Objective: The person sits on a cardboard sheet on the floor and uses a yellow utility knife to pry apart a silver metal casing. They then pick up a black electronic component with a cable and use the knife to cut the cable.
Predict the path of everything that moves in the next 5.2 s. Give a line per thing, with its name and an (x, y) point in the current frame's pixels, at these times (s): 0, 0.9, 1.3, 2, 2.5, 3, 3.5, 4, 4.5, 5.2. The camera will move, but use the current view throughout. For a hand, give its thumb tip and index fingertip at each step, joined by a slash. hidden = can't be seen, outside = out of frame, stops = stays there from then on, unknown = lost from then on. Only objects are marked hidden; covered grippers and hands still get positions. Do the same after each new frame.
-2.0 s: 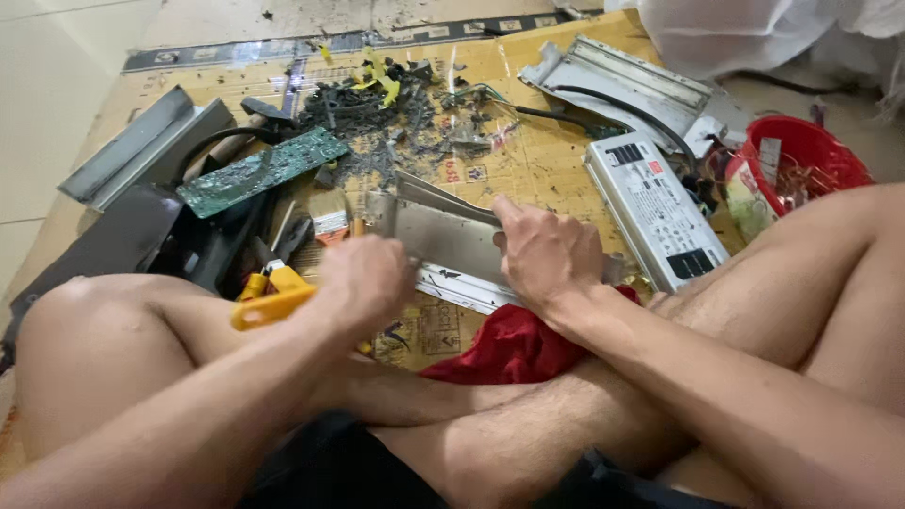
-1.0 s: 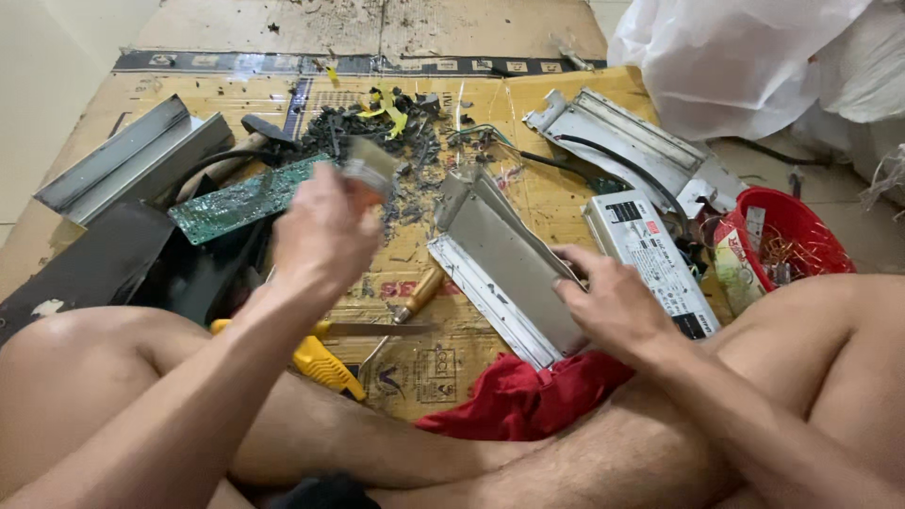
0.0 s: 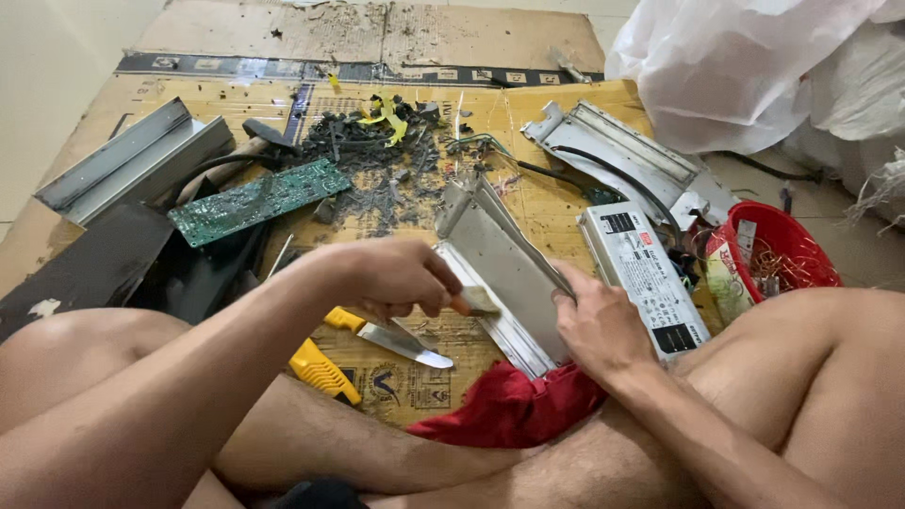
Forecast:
silver metal casing: (502, 276) (525, 242) (526, 236) (626, 169) (654, 149) stops
orange-handled paintbrush: (464, 301) (390, 205) (477, 291) (439, 340) (433, 342) (416, 358) stops
black power supply with cable: (88, 266) (88, 266) (88, 266) (88, 266) (88, 266) (88, 266) (38, 296) (103, 251) (183, 145) (503, 283)
left hand: (443, 302)/(456, 301) (401, 225)/(399, 212) (459, 316)/(472, 296) (426, 352)/(432, 374) (432, 345)/(436, 370) (233, 286)/(191, 266) (134, 267)/(96, 236) (131, 292)/(37, 247) (234, 157)/(154, 122) (385, 317)/(369, 323)
right hand: (553, 296)/(536, 266) (557, 267)/(569, 259) (540, 257)/(528, 276) (656, 182)/(648, 172) (630, 191)/(633, 186) (433, 380)/(444, 322) (428, 363)/(436, 335) (422, 370)/(436, 332) (432, 323)/(445, 307) (501, 287)/(506, 266)

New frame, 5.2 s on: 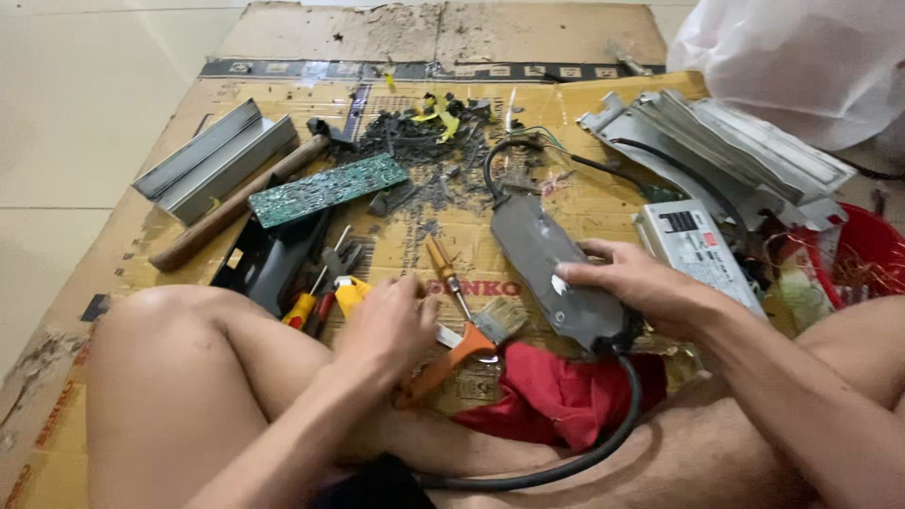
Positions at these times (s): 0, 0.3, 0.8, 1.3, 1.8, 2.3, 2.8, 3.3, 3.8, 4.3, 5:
orange-handled paintbrush: (467, 346) (467, 346) (467, 346) (448, 344) (413, 283) (342, 241) (333, 262) stops
yellow-handled knife: (441, 334) (441, 334) (353, 268) (349, 264) (396, 270) (325, 240) (315, 275) stops
wooden-handled screwdriver: (450, 279) (450, 279) (450, 279) (450, 279) (450, 279) (428, 264) (421, 318) (415, 306) (404, 347) (406, 343) (432, 335)
black power supply with cable: (559, 276) (552, 270) (535, 274) (549, 289) (549, 289) (549, 289) (549, 289) (541, 279) (541, 325) (549, 326) (550, 328)
left hand: (441, 302)/(424, 308) (413, 345)/(418, 317) (405, 330)/(402, 314) (371, 258)/(358, 270) (409, 278)/(393, 291) (337, 272)/(312, 240) (414, 334)/(406, 315) (412, 322)/(400, 325) (409, 344)/(389, 366) (413, 338)/(395, 358) (409, 317)/(398, 343)
right hand: (558, 278)/(562, 259) (544, 281)/(574, 249) (544, 330)/(559, 255) (464, 353)/(460, 322) (441, 281)/(441, 273) (435, 316)/(437, 261) (466, 322)/(440, 304) (519, 309)/(556, 258) (514, 361)/(529, 294) (506, 329)/(537, 297) (496, 355)/(533, 298)

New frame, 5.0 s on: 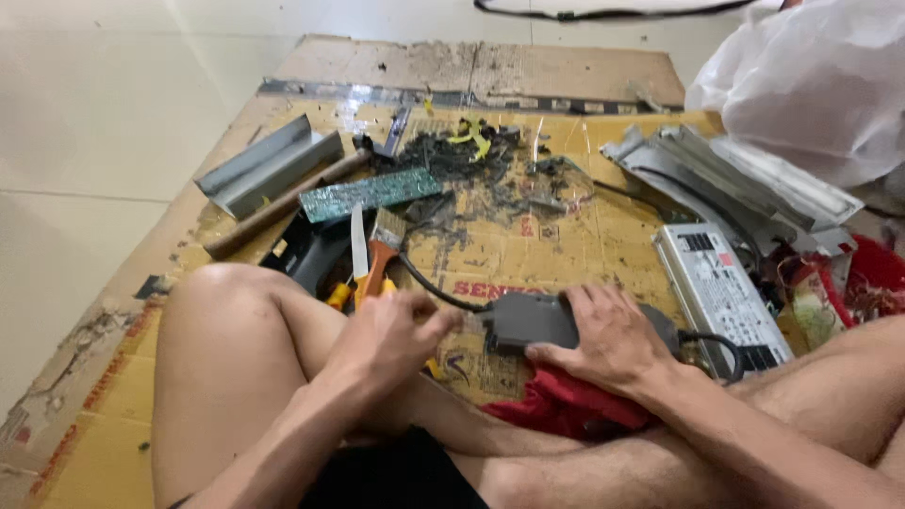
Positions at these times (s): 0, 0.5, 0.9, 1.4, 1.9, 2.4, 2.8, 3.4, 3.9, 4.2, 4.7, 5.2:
wooden-handled screwdriver: (462, 327) (484, 324) (488, 321) (491, 318) (495, 313) (498, 309) (487, 296) (488, 308) (517, 315) (494, 317) (489, 321) (496, 323)
black power supply with cable: (580, 325) (580, 331) (593, 327) (588, 325) (594, 330) (589, 325) (588, 329) (586, 328) (595, 328) (590, 331) (585, 331) (600, 330)
left hand: (456, 300)/(441, 326) (476, 319)/(470, 327) (504, 298)/(484, 312) (486, 347)/(490, 348) (506, 296)/(495, 313) (493, 342)/(497, 330) (494, 327)/(496, 329) (521, 363)/(496, 327) (511, 379)/(499, 313) (507, 384)/(498, 319) (512, 380)/(497, 319) (524, 296)/(500, 318)
right hand: (527, 349)/(563, 300) (499, 347)/(528, 288) (504, 347)/(525, 294) (504, 343)/(529, 294) (510, 343)/(529, 290) (511, 336)/(532, 299) (504, 299)/(490, 278) (497, 297)/(501, 296) (493, 296)/(508, 293) (494, 275)/(512, 292) (547, 226)/(573, 196) (522, 300)/(512, 288)

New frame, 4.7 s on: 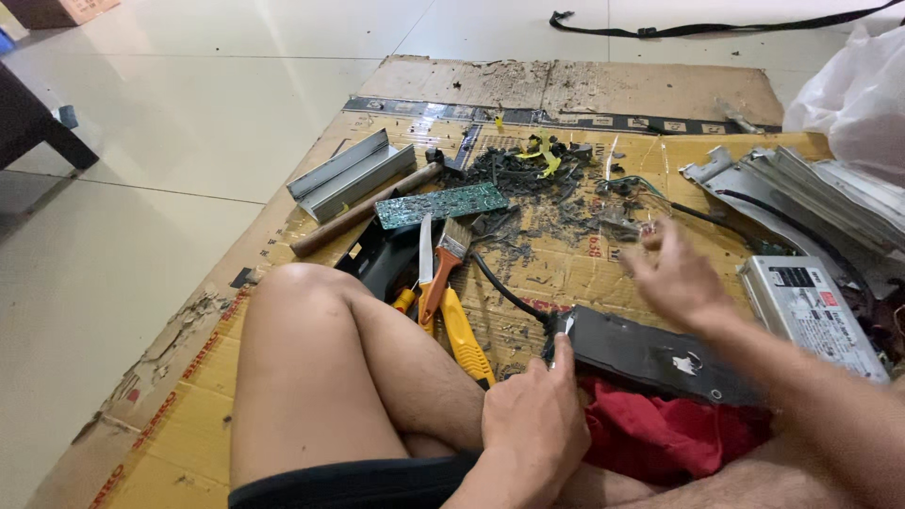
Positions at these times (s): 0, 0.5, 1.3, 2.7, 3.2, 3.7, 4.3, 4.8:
left hand: (573, 399)/(561, 335) (591, 314)/(564, 335) (556, 381)/(563, 348) (558, 379)/(566, 337) (567, 381)/(566, 352) (572, 340)/(560, 354) (591, 324)/(586, 337) (568, 378)/(565, 351)
right hand: (621, 245)/(650, 215) (587, 319)/(577, 306) (582, 318)/(578, 304) (582, 320)/(580, 314) (588, 293)/(593, 307) (582, 323)/(588, 300) (588, 324)/(590, 305) (580, 316)/(594, 310)

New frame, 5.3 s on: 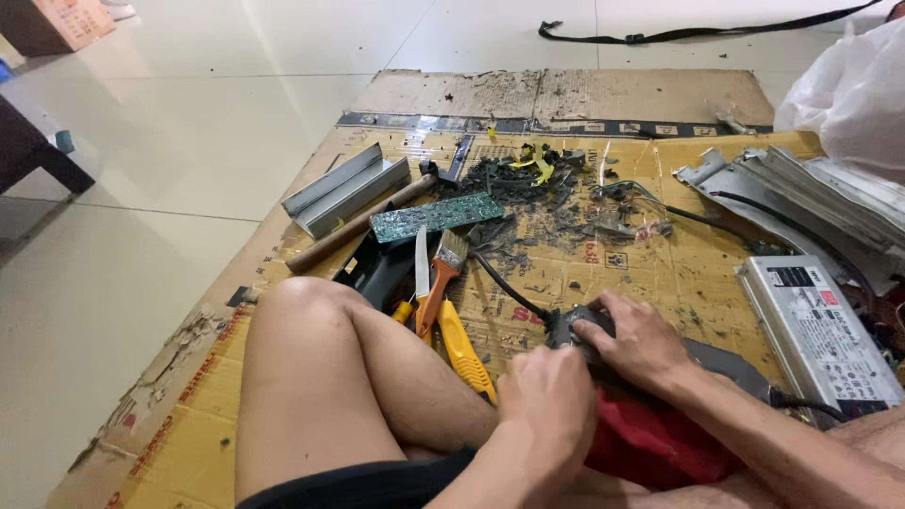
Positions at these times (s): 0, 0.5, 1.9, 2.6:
left hand: (570, 374)/(572, 384) (561, 388)/(565, 359) (569, 387)/(568, 374) (565, 387)/(567, 370)

